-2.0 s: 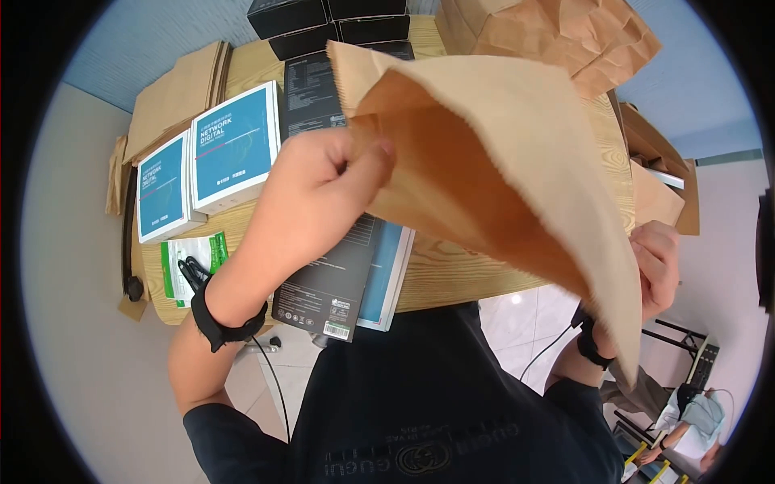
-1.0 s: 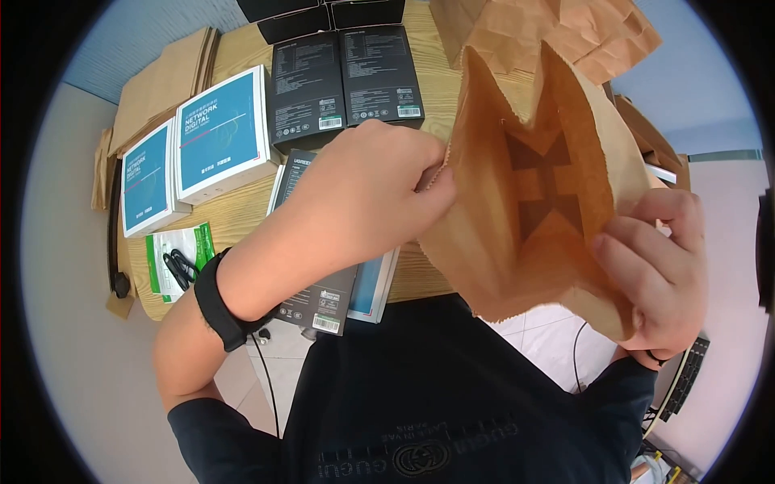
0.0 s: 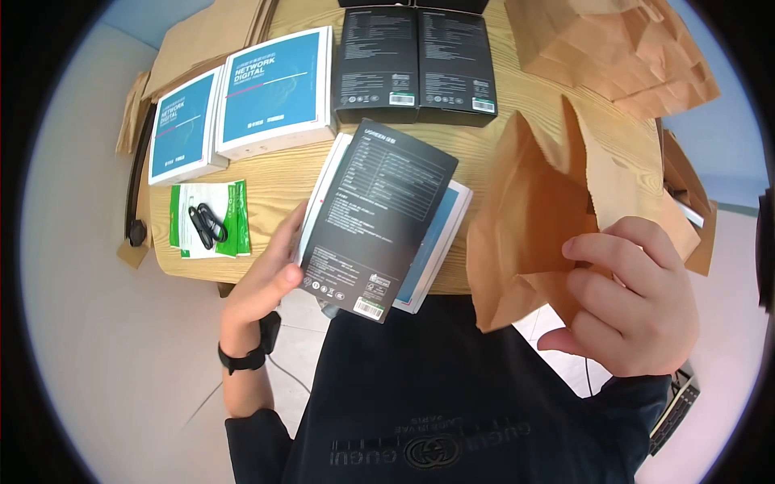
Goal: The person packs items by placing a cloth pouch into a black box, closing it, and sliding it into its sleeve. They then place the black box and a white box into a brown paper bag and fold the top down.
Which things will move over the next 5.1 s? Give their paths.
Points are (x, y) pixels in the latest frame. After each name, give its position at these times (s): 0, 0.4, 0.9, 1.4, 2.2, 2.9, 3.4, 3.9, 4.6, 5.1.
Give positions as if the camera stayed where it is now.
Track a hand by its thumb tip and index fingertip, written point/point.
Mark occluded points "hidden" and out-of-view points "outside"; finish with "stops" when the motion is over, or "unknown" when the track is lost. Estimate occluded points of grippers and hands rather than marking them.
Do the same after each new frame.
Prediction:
brown paper bag: (555, 218) (546, 221) (559, 220) (569, 215) (556, 218) (567, 222) (584, 231) (595, 233) (548, 276) (544, 241)
black product box: (379, 219) (362, 268) (355, 263) (375, 246) (386, 273) (388, 324) (430, 237) (485, 230) (450, 269) (475, 268)
white and teal box: (418, 242) (421, 252) (413, 255) (382, 302) (372, 223) (408, 221) (433, 180) (479, 169) (454, 202) (463, 204)
left hand: (298, 269)/(309, 205) (344, 339)/(313, 276) (325, 327)/(305, 284) (274, 286)/(274, 239) (316, 316)/(307, 277) (258, 316)/(305, 257) (337, 261)/(378, 236) (442, 245)/(431, 208) (426, 284)/(424, 245) (470, 286)/(446, 242)
right hand: (541, 344)/(602, 315) (540, 363)/(607, 313) (551, 361)/(621, 314) (563, 365)/(633, 315) (552, 366)/(623, 313) (529, 362)/(577, 337) (516, 363)/(548, 349) (501, 358)/(519, 320) (616, 239)/(621, 213) (607, 198)/(619, 169)

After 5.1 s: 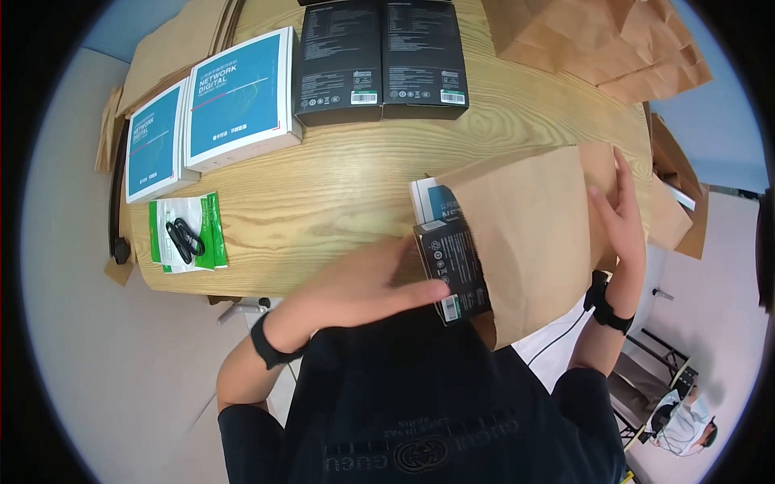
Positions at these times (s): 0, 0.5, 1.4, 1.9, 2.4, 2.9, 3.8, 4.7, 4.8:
brown paper bag: (527, 236) (524, 234) (583, 210) (608, 252) (587, 226) (558, 233) (543, 252) (638, 202) (638, 204)
black product box: (452, 270) (443, 270) (589, 279) (687, 224) (573, 226) (605, 232) (579, 267) hidden hidden
white and teal box: (436, 203) (431, 202) (532, 286) (644, 247) (516, 266) hidden hidden hidden hidden
left hand: (443, 293)/(420, 245) (408, 215)/(456, 166) (498, 248)/(498, 226) (653, 64)/(565, 125) (574, 328)/(547, 40) (529, 211)/(545, 157) (521, 306)/(592, 235) (568, 185)/(574, 102) (578, 187)/(583, 96)
right hand: (594, 188)/(605, 157) (533, 355)/(535, 320) (598, 296)/(609, 278) (705, 278)/(721, 261) (685, 274)/(700, 249) (628, 294)/(674, 220) (590, 299)/(594, 243) (654, 257)/(660, 245) (654, 259)/(660, 247)

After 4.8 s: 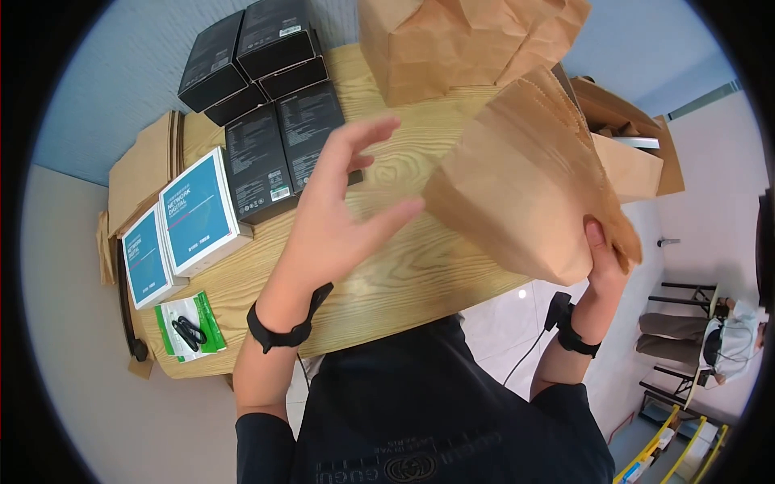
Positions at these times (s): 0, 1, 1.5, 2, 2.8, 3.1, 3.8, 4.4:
brown paper bag: (533, 181) (567, 95) (553, 97) stops
brown paper bag: (140, 169) (140, 169) (140, 169) (140, 169) (140, 167) (113, 157) (237, 272) (329, 285)
left hand: (416, 207)/(395, 129) (424, 307)/(434, 274) (216, 327)/(200, 305) (144, 222)/(132, 208) (139, 186)/(130, 195) (97, 175)/(94, 182) (319, 328)/(312, 326) (270, 344)/(250, 323)
right hand: (583, 224)/(587, 208) (614, 111)/(619, 103) (582, 214)/(586, 198) (329, 304)/(312, 279) (329, 277)/(332, 270) (332, 261)/(338, 253) (293, 220)/(259, 153) (432, 207)/(415, 184)

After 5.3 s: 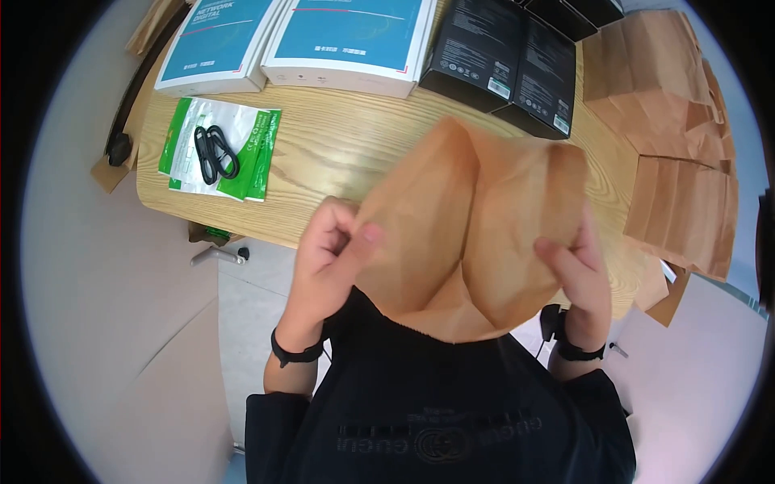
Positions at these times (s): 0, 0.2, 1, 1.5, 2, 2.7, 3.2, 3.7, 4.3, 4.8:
brown paper bag: (470, 230) (485, 245) (531, 348) (533, 344) (556, 326) (518, 285) (543, 283) (616, 295) (553, 244) (506, 246)
left hand: (380, 231)/(363, 238) (375, 231)/(356, 242) (492, 234)/(536, 186) (499, 255)/(521, 209) (463, 212)/(479, 193) (473, 323)/(453, 321) (402, 261)/(366, 267) (369, 254)/(347, 265) (465, 315)/(492, 283) (471, 306)/(503, 265)
right hand: (541, 249)/(543, 181) (573, 264)/(579, 196) (639, 336)/(635, 213) (542, 240)/(520, 198) (584, 218)/(583, 218) (621, 249)/(655, 226) (612, 356)/(634, 348) (662, 375)/(684, 384) (502, 357)/(495, 337) (591, 257)/(588, 220)

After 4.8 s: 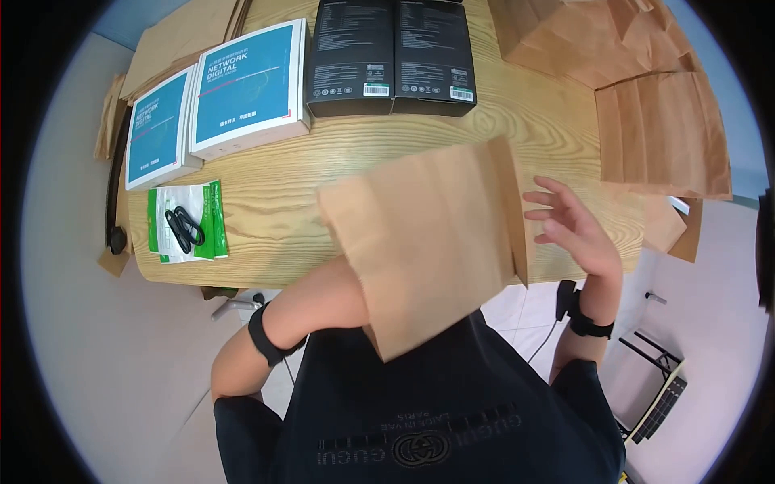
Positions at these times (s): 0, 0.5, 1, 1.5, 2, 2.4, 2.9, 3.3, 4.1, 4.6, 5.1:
brown paper bag: (424, 240) (422, 230) (405, 251) (384, 277) (382, 280) (381, 241) (447, 214) (521, 189) (542, 186) stops
white and teal box: (162, 127) (162, 127) (162, 127) (162, 127) (162, 127) (162, 127) (162, 127) (162, 127) (162, 127) (163, 130) (175, 216)
right hand: (543, 221)/(536, 180) (501, 228)/(502, 193) (564, 212)/(527, 165) (530, 159)/(511, 183) (523, 146)/(489, 159) (570, 214)/(556, 161) (573, 220)/(578, 185) (616, 213)/(624, 188) (625, 264)/(654, 191) outside outside

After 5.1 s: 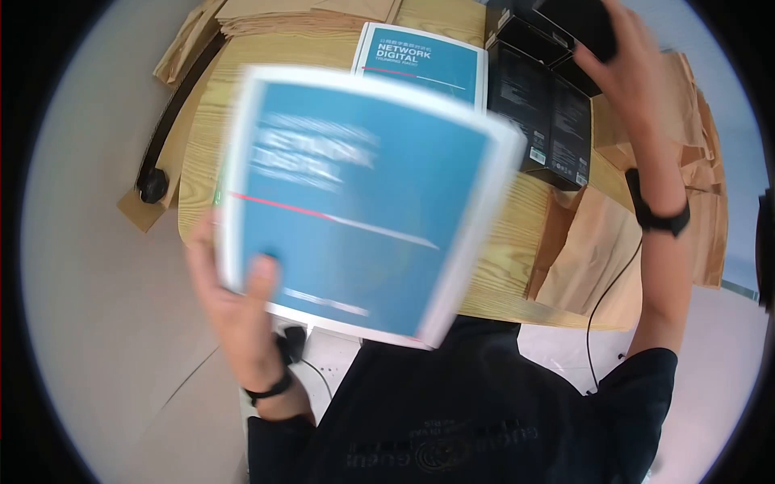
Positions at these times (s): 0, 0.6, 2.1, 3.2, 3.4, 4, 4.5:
brown paper bag: (590, 254) (590, 254) (590, 254) (590, 254) (614, 266) (608, 278) (605, 267)
white and teal box: (357, 203) (457, 254) (459, 252) (479, 267) (484, 265) (532, 243) (521, 216)
black product box: (579, 24) (468, 265) (452, 311) (442, 337) (451, 331) (496, 302) (508, 273)
left hand: (269, 249)/(223, 205) (398, 288)/(381, 242) (396, 337)/(378, 294) (370, 363)/(388, 303) (384, 355)/(399, 301) (433, 313)/(451, 264) (462, 295)/(468, 253)
right hand: (592, 60)/outside (468, 346)/(459, 325) (517, 332)/(527, 280) (572, 250)/(586, 225) (568, 250)/(583, 240) (606, 311)/(603, 302) (595, 310)/(591, 306)

